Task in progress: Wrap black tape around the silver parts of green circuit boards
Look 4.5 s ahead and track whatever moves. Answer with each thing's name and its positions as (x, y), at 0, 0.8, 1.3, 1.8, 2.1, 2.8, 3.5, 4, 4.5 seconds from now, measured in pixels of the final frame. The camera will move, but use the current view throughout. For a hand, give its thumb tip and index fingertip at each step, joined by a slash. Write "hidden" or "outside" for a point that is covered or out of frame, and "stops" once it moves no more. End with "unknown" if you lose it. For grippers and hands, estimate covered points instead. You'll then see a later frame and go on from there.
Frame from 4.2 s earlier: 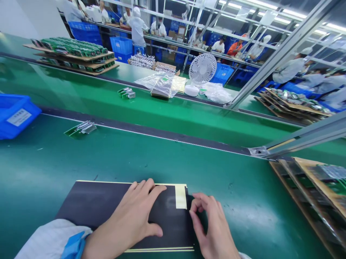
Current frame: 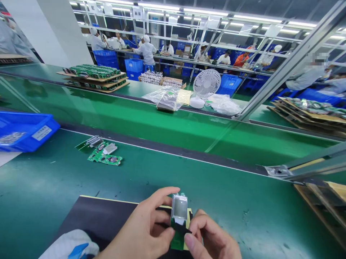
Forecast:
green circuit board with silver display: (179, 219) (180, 224) (179, 221) (177, 217) (179, 218) (179, 222) (180, 225) (181, 229) (185, 225)
left hand: (175, 234)/(181, 193) (178, 242)/(182, 198) (180, 229)/(182, 201) (179, 220)/(178, 197) (179, 218)/(180, 197) (177, 220)/(182, 194) (177, 225)/(182, 200) (163, 224)/(186, 205) (181, 229)/(184, 195)

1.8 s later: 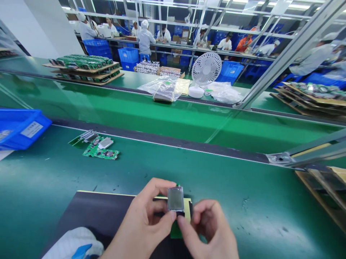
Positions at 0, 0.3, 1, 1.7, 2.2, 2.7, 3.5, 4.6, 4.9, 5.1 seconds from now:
green circuit board with silver display: (176, 209) (177, 209) (178, 213) (178, 216) (179, 220) (184, 215) (184, 214) (180, 217) (183, 214) (185, 213)
strip of black tape: (179, 214) (177, 213) (178, 214) (178, 217) (179, 222) (184, 217) (184, 213) (180, 217) (183, 215) (187, 218)
left hand: (177, 211)/(176, 188) (178, 209)/(178, 188) (176, 211)/(181, 185) (176, 216)/(181, 191) (161, 215)/(184, 196) (179, 219)/(182, 186) (180, 210)/(182, 182) (182, 221)/(183, 193) (181, 221)/(182, 187) (181, 231)/(187, 190)
right hand: (186, 210)/(196, 208) (181, 211)/(180, 207) (183, 209)/(177, 205) (177, 212)/(182, 217) (181, 215)/(183, 219) (188, 210)/(186, 214) (184, 214)/(185, 213) (184, 212)/(183, 216) (184, 213)/(182, 213) (182, 214)/(184, 215)

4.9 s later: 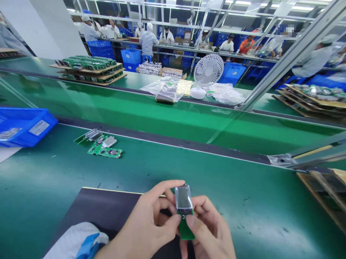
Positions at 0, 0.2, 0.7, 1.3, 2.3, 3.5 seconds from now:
left hand: (183, 218)/(185, 185) (183, 228)/(189, 188) (182, 218)/(184, 182) (184, 219)/(186, 192) (183, 222)/(186, 192) (176, 209)/(188, 189)

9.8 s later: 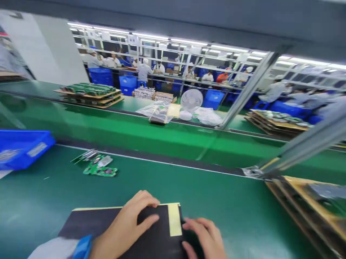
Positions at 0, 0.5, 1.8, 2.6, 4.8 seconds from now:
green circuit board with silver display: (101, 171) (101, 171) (101, 171) (101, 171) (155, 215)
strip of black tape: (182, 227) (182, 227) (178, 227) (178, 227) (176, 215)

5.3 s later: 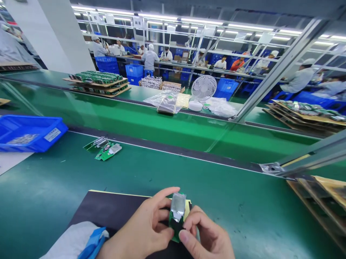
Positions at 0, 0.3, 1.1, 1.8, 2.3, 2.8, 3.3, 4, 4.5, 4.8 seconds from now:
green circuit board with silver display: (177, 216) (177, 217) (175, 215) (172, 208) (174, 211) (174, 213) (175, 217) (177, 221) (177, 212) (178, 215)
strip of black tape: (178, 227) (176, 221) (177, 218) (174, 212) (175, 215) (175, 215) (175, 219) (177, 222) (177, 216) (178, 217)
left hand: (172, 238)/(183, 192) (176, 239)/(185, 192) (182, 215)/(179, 193) (178, 209)/(173, 188) (179, 210)/(177, 193) (173, 210)/(177, 188) (175, 216)/(179, 192) (165, 217)/(182, 200) (182, 215)/(180, 192) (181, 216)/(180, 193)
right hand: (184, 226)/(184, 234) (183, 222)/(182, 232) (181, 217)/(181, 228) (182, 214)/(189, 211) (176, 212)/(177, 214) (178, 212)/(176, 209) (177, 214)/(179, 217) (179, 213)/(183, 218) (178, 214)/(182, 211) (180, 216)/(183, 217)

